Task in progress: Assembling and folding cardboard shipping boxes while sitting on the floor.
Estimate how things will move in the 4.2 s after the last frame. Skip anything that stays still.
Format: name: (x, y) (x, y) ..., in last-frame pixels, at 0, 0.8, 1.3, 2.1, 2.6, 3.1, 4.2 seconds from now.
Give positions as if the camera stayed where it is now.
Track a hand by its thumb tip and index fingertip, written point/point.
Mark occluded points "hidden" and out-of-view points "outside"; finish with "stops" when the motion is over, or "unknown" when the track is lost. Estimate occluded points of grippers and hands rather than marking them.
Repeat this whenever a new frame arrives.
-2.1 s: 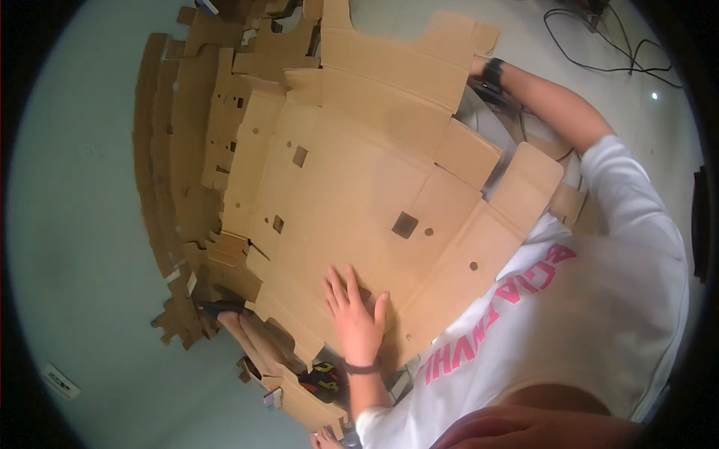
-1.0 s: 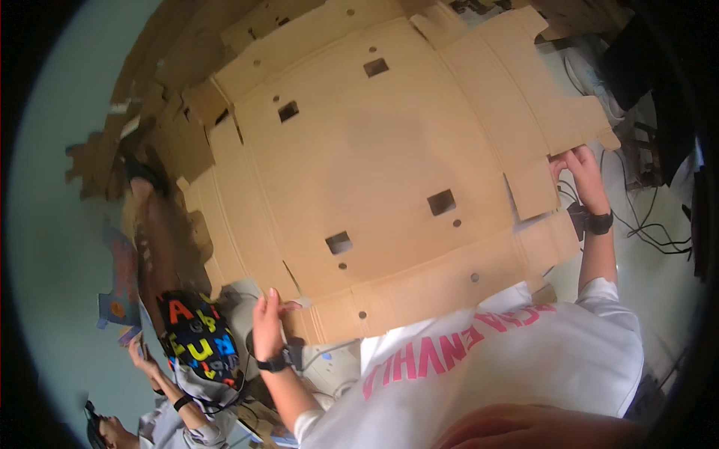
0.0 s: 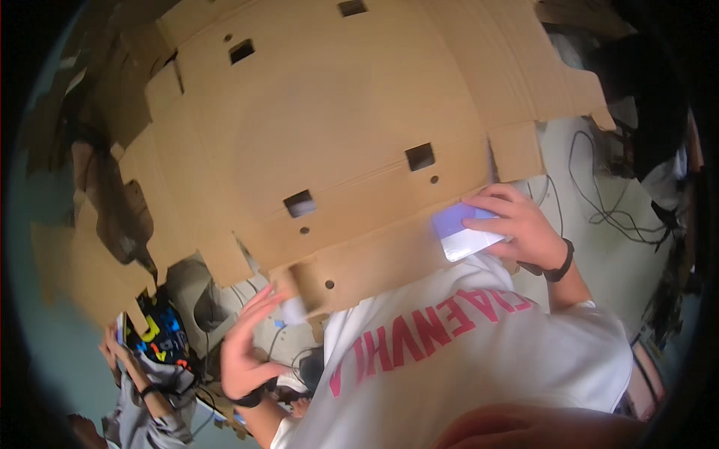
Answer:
printed die-cut cardboard box blank: (328, 101) (321, 107) (311, 109) (294, 100) (290, 103) (295, 105) (361, 59)
left hand: (276, 344)/(262, 300) (275, 294)/(273, 262) (194, 209)/(210, 214) (191, 182)/(215, 181) (183, 166)/(192, 149) (167, 205)/(163, 188) (129, 48)/(129, 8)
right hand: (488, 249)/(470, 227) (499, 202)/(478, 184) (491, 126)/(485, 131) (468, 127)/(459, 60) (475, 143)/(468, 72) (481, 149)/(472, 76) (484, 160)/(471, 80)

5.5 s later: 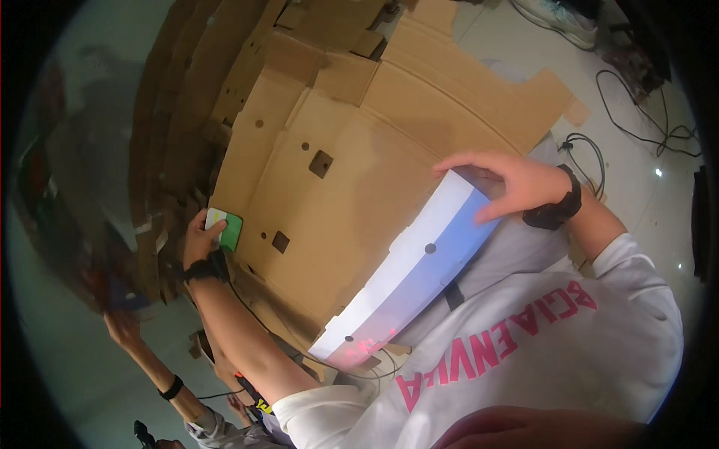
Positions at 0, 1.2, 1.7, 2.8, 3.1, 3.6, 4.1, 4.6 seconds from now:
printed die-cut cardboard box blank: (343, 230) (361, 247) (345, 242) (354, 276) (365, 276) (359, 271) (381, 249) (372, 247)
left hand: (225, 222)/(222, 214) (230, 231)/(222, 231) (236, 243)/(226, 243) (286, 308)/(274, 295) (296, 314)/(264, 303) (281, 322)/(258, 304) (270, 332)/(249, 322) (308, 336)/(311, 327)
right hand: (480, 225)/(438, 171) (422, 112)/(401, 80) (382, 125)/(346, 79) (446, 147)/(396, 152) (470, 157)/(423, 170) (481, 141)/(461, 136) (530, 76)/(520, 60) (560, 144)/(557, 138)

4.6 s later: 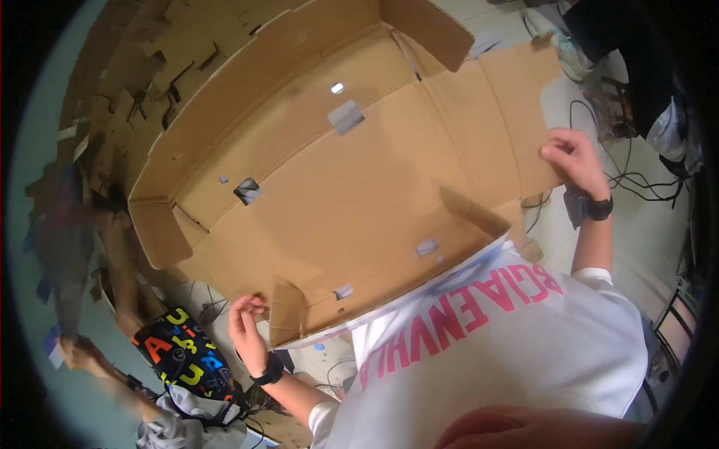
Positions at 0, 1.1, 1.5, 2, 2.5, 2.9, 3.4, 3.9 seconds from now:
printed die-cut cardboard box blank: (343, 208) (307, 165) (308, 168) (308, 162) (303, 126) (296, 61) outside outside
left hand: (248, 308)/(248, 297) (317, 309)/(314, 313) (323, 315)/(330, 311) (313, 309)/(322, 313) (295, 296)/(298, 285) (293, 257)/(301, 253) (359, 26)/(347, 23) (309, 67)/(313, 69)
right hand: (544, 152)/(540, 145) (516, 55)/(509, 53) (537, 137)/(536, 101) (541, 206)/(533, 194) (515, 195)/(514, 170) (514, 142)/(503, 111) outside outside

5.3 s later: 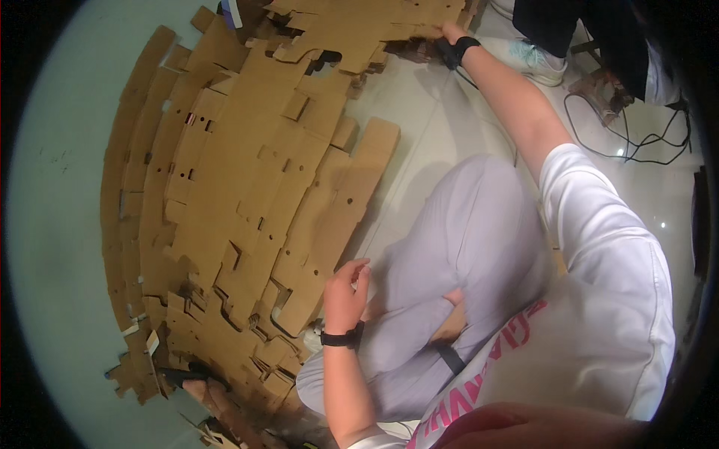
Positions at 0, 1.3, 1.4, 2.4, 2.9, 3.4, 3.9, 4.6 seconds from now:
printed die-cut cardboard box blank: (354, 17) (363, 24) (364, 23) (376, 8) (375, 36) (362, 252) stops
left hand: (366, 268)/(364, 262) (374, 272)/(372, 264) (374, 272)/(373, 264) (371, 272)/(369, 264) (278, 304)/(262, 304) (286, 260)/(291, 260) (258, 262)/(259, 252) (240, 277)/(231, 264)
right hand: (435, 23)/(432, 24) (459, 6)/(456, 4) (456, 7)/(452, 4) (450, 23)/(455, 23) (363, 149)/(349, 135) (334, 177)/(338, 171) (297, 129)/(295, 134) (313, 98)/(319, 107)

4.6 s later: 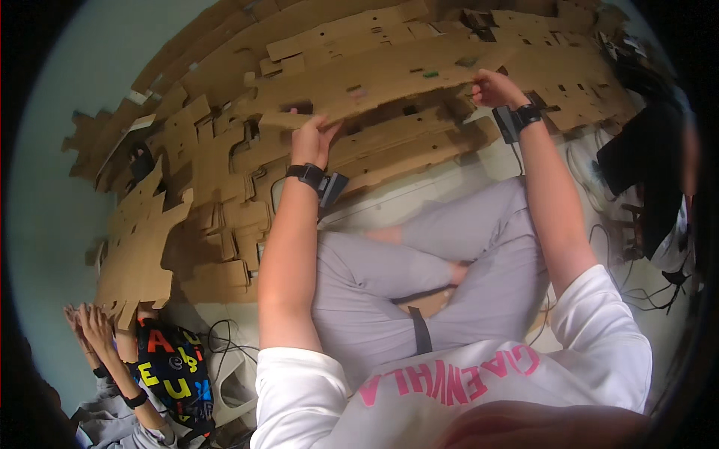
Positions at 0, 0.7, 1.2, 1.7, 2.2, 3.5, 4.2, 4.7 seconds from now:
printed die-cut cardboard box blank: (359, 65) (374, 85) (360, 101) (367, 91) (367, 93) (352, 92) (358, 94) (358, 96)
left hand: (319, 109)/(311, 102) (316, 139)/(314, 126) (350, 178)/(334, 160) (355, 201)/(356, 165) (347, 176)/(351, 165) (332, 122)/(311, 108) (348, 156)/(361, 143) (349, 157)/(362, 146)
right hand: (474, 71)/(470, 80) (477, 98)/(474, 98) (464, 145)/(461, 125) (454, 166)/(456, 139) (460, 153)/(454, 131) (440, 96)/(450, 72) (432, 142)/(419, 134) (433, 137)/(413, 130)

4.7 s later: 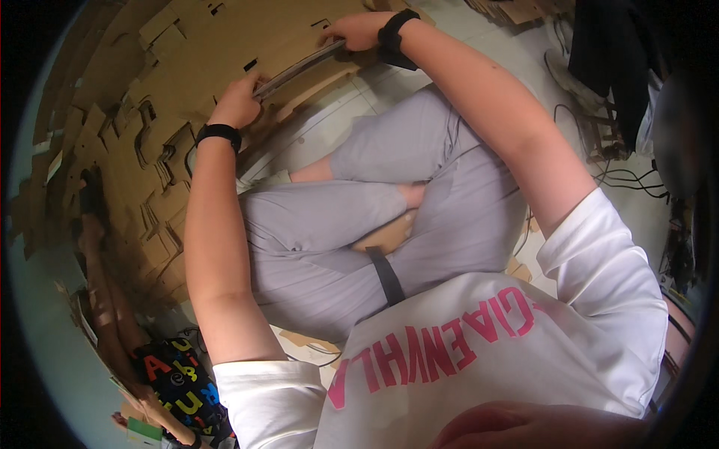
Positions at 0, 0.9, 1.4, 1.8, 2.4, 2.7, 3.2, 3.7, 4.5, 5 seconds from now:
printed die-cut cardboard box blank: (256, 28) (253, 28) (259, 28) (263, 24) (263, 21) (264, 19) (263, 25) (254, 19) (251, 11) (253, 13)
left hand: (253, 97)/(265, 79) (260, 97)/(260, 85) (261, 98)/(259, 89) (233, 111)/(203, 94) (235, 112)/(237, 77) (227, 102)/(222, 77) (220, 85)/(212, 90) (201, 78)/(207, 91) (250, 75)/(246, 62) (243, 73)/(239, 69)
right hand: (348, 43)/(321, 43) (343, 48)/(330, 46) (345, 49)/(330, 44) (345, 46)/(331, 41) (345, 47)/(328, 42) (338, 25)/(326, 3) (345, 16)/outside outside outside (330, 22)/(333, 16)

